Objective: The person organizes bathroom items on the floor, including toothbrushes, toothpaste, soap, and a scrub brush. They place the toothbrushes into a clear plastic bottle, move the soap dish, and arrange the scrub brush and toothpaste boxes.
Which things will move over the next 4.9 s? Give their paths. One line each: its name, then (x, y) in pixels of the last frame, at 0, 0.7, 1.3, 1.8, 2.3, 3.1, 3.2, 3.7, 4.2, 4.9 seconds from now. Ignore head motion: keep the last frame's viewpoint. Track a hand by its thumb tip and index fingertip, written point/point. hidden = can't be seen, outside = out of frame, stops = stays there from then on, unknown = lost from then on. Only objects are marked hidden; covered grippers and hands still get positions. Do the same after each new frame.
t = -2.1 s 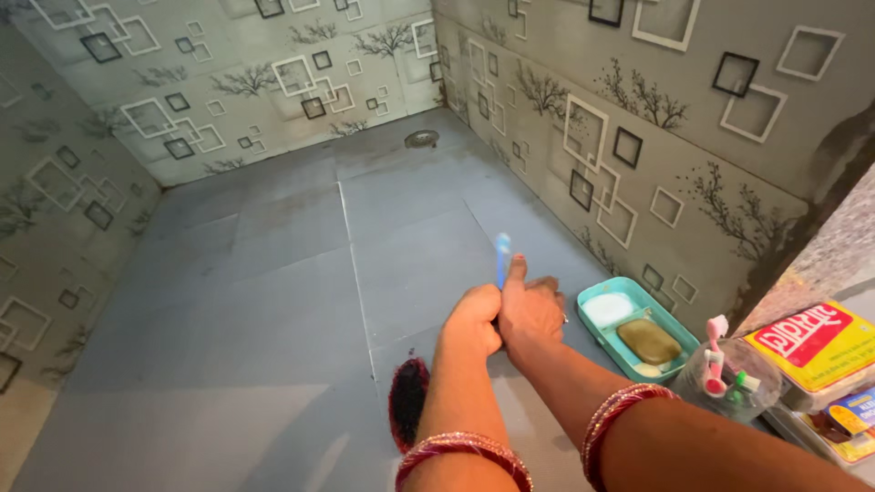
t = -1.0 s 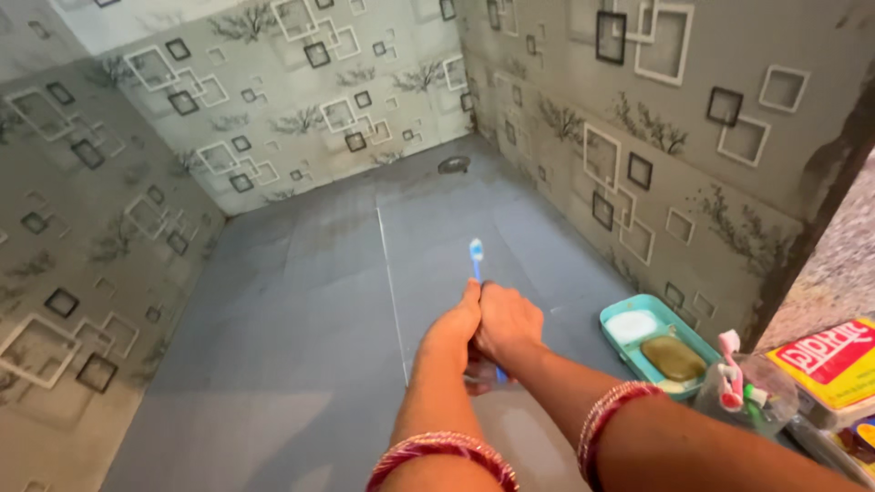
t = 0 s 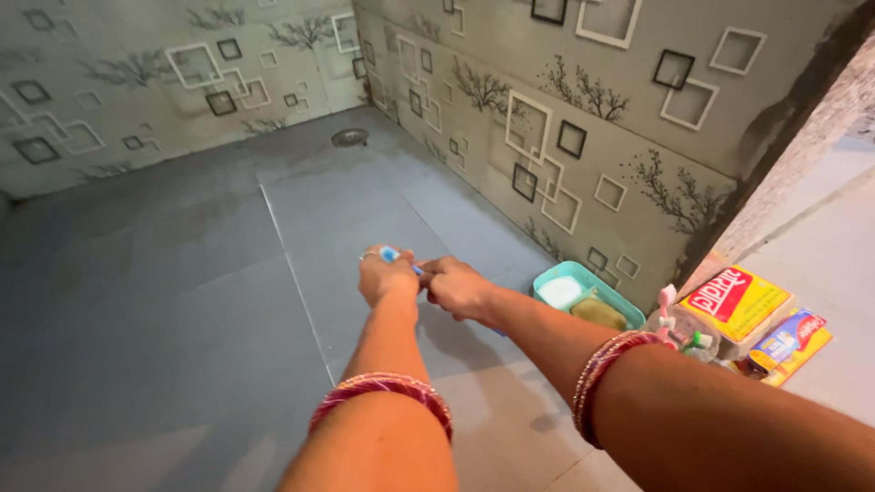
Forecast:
blue toothbrush: (427, 277) (456, 308) (477, 305) (501, 297) (501, 299) (532, 268) (537, 261) (545, 276) (588, 261) (680, 266)
left hand: (409, 257)/(398, 254) (428, 275)/(432, 287) (446, 251)/(441, 273) (453, 246)/(470, 259) (463, 272)/(462, 278) (502, 227)/(502, 240) (530, 236)/(529, 246) (509, 255)/(513, 262) (565, 232)/(558, 250) (657, 204)/(647, 212)
right hand: (422, 277)/(414, 292) (432, 282)/(437, 312) (454, 276)/(464, 304) (492, 284)/(520, 315) (509, 293)/(514, 329) (556, 265)/(575, 282) (572, 261)/(582, 282) (571, 259)/(606, 305) (628, 259)/(661, 301) (697, 288)/(701, 287)

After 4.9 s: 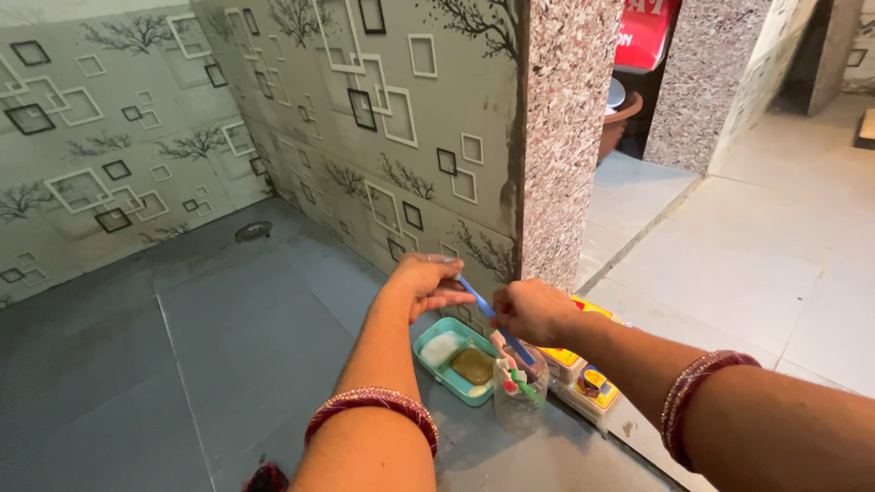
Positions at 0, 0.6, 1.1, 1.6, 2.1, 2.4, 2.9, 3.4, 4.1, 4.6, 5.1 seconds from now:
blue toothbrush: (485, 307) (505, 326) (519, 348) (519, 351) (517, 353) (515, 353) (516, 352) (515, 356) (516, 357) (517, 354) (512, 343)
left hand: (459, 261)/(460, 267) (501, 292)/(499, 288) (512, 313)/(504, 305) (513, 325)/(500, 316) (500, 342)/(483, 329) (494, 346)/(491, 332) (485, 333)/(494, 328) (479, 333)/(494, 327) (489, 341)/(491, 333) (487, 337)/(494, 326) (493, 336)/(489, 317)
right hand: (494, 324)/(503, 321) (507, 335)/(515, 329) (509, 334)/(521, 326) (511, 338)/(519, 328) (513, 348)/(525, 337) (517, 345)/(523, 337) (508, 341)/(521, 333) (510, 348)/(519, 336) (509, 349)/(521, 336) (506, 338)/(522, 333) (491, 309)/(511, 306)

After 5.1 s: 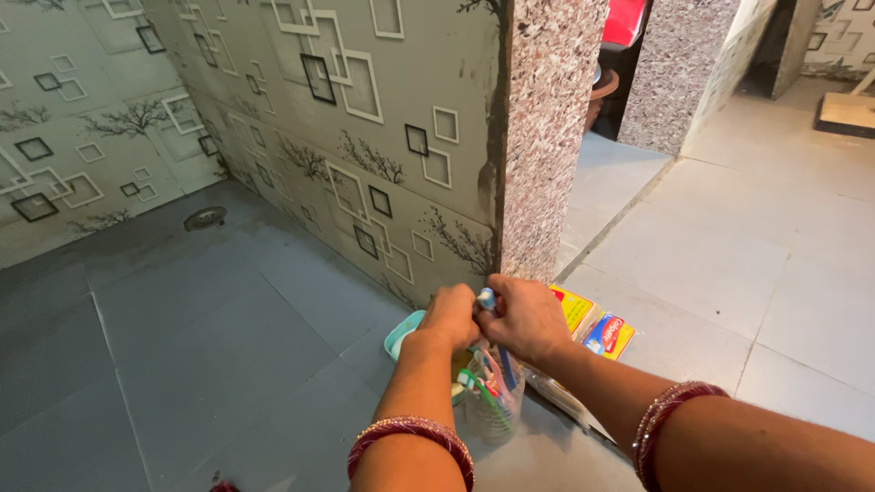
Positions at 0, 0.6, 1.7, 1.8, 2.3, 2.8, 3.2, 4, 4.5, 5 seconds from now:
red and black scrub brush: (224, 488) (224, 488) (224, 488) (224, 488) (224, 488) hidden hidden outside outside outside
pink toothbrush: (492, 373) (494, 376) (490, 368) (490, 368) (476, 354) stops
left hand: (476, 336)/(471, 315) (469, 334)/(475, 325) (468, 351)/(467, 333) (467, 353)/(463, 334) (449, 358)/(443, 341) (364, 376)/(363, 363) (263, 434)/(259, 420) outside outside outside
right hand: (476, 309)/(498, 305) (495, 344)/(497, 330) (506, 369)/(510, 329) (507, 365)/(511, 326) (483, 329)/(489, 319) (388, 355)/(386, 353) (302, 402)/(299, 400) (228, 483)/(242, 445) outside (257, 489)/outside

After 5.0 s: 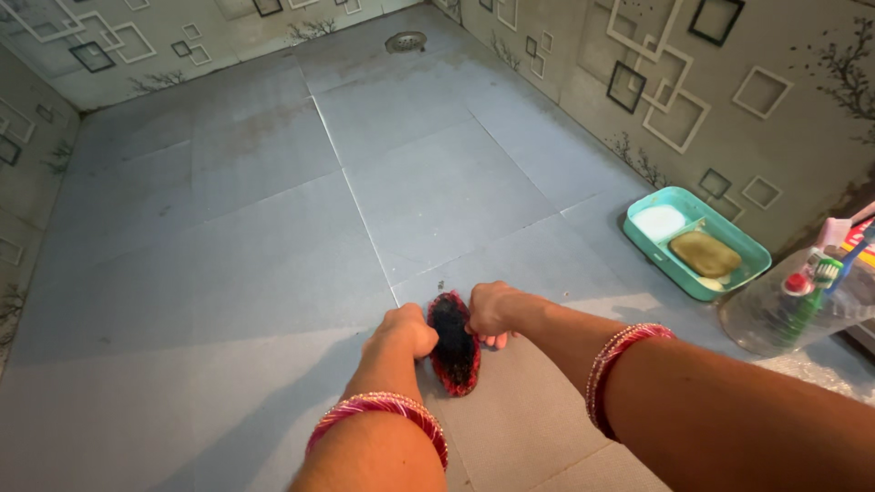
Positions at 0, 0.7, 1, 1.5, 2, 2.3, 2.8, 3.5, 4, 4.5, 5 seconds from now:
clear plastic bottle holder: (793, 306) (793, 306) (793, 306) (793, 306) (793, 306) (793, 306) (768, 340) (566, 274) (516, 263) (505, 262) (505, 262)
red and black scrub brush: (454, 344) (490, 333) stops
left hand: (423, 339)/(416, 323) (460, 331)/(450, 312) (499, 299)/(485, 288) (646, 298)/(619, 279) (726, 302)/(693, 282) (751, 293)/(728, 269) (746, 293)/(754, 300) (556, 238)/(543, 217) (503, 233)/(489, 216) (474, 214)/(468, 242) (514, 265)/(521, 292)
right hand: (467, 329)/(484, 340) (518, 318)/(525, 324) (563, 306)/(562, 309) (644, 265)/(642, 264) (856, 227)/(849, 212) (871, 279)/outside (812, 306)/(831, 330) (605, 238)/(608, 249) (554, 235)/(547, 240) (553, 230)/(555, 236) (666, 244)/(658, 250)

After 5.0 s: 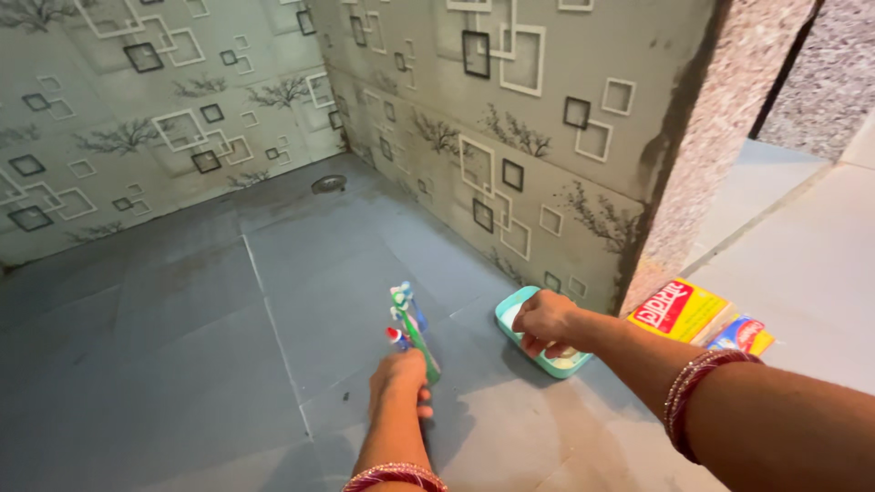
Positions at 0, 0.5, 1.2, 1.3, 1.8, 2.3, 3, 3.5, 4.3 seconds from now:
teal soap dish with soaps: (541, 332) (541, 332) (549, 322) (549, 322) (559, 350) (596, 371) (610, 372) (620, 381) (635, 391)
left hand: (410, 358)/(420, 379) (500, 353)/(495, 351) (531, 289)/(496, 291) (531, 289)/(494, 292) (521, 337)/(511, 328) (550, 355)/(540, 340) (580, 338)/(558, 334) (591, 341)/(568, 339) (611, 355)/(590, 350)
right hand: (522, 325)/(520, 330) (580, 330)/(580, 340) (583, 350)/(584, 361) (583, 349)/(582, 361) (590, 373)/(596, 390) (631, 389)/(640, 408) (621, 357)/(619, 367) (646, 384)/(649, 394) (638, 385)/(639, 389)

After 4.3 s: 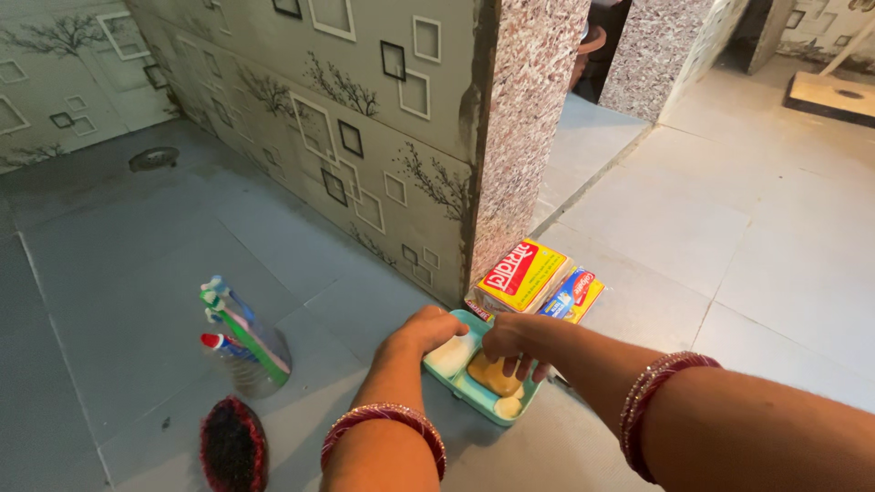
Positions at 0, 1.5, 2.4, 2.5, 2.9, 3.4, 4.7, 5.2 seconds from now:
clear plastic bottle holder: (254, 361) (254, 361) (254, 361) (254, 361) (254, 361) (265, 350) (421, 307) (428, 305)
teal soap dish with soaps: (480, 368) (490, 371) (437, 351) stops
left hand: (464, 330)/(448, 327) (459, 345)/(402, 332) (254, 425)/(251, 426) (233, 425)/(226, 424) (203, 404)/(178, 367) (234, 374)/(217, 343) (400, 301)/(390, 279) (410, 298)/(400, 281)
right hand: (490, 357)/(494, 359) (491, 367)/(507, 368) (322, 383)/(332, 380) (309, 385)/(318, 381) (286, 374)/(292, 313) (275, 377)/(292, 318) (431, 302)/(448, 310) (434, 308)/(444, 305)

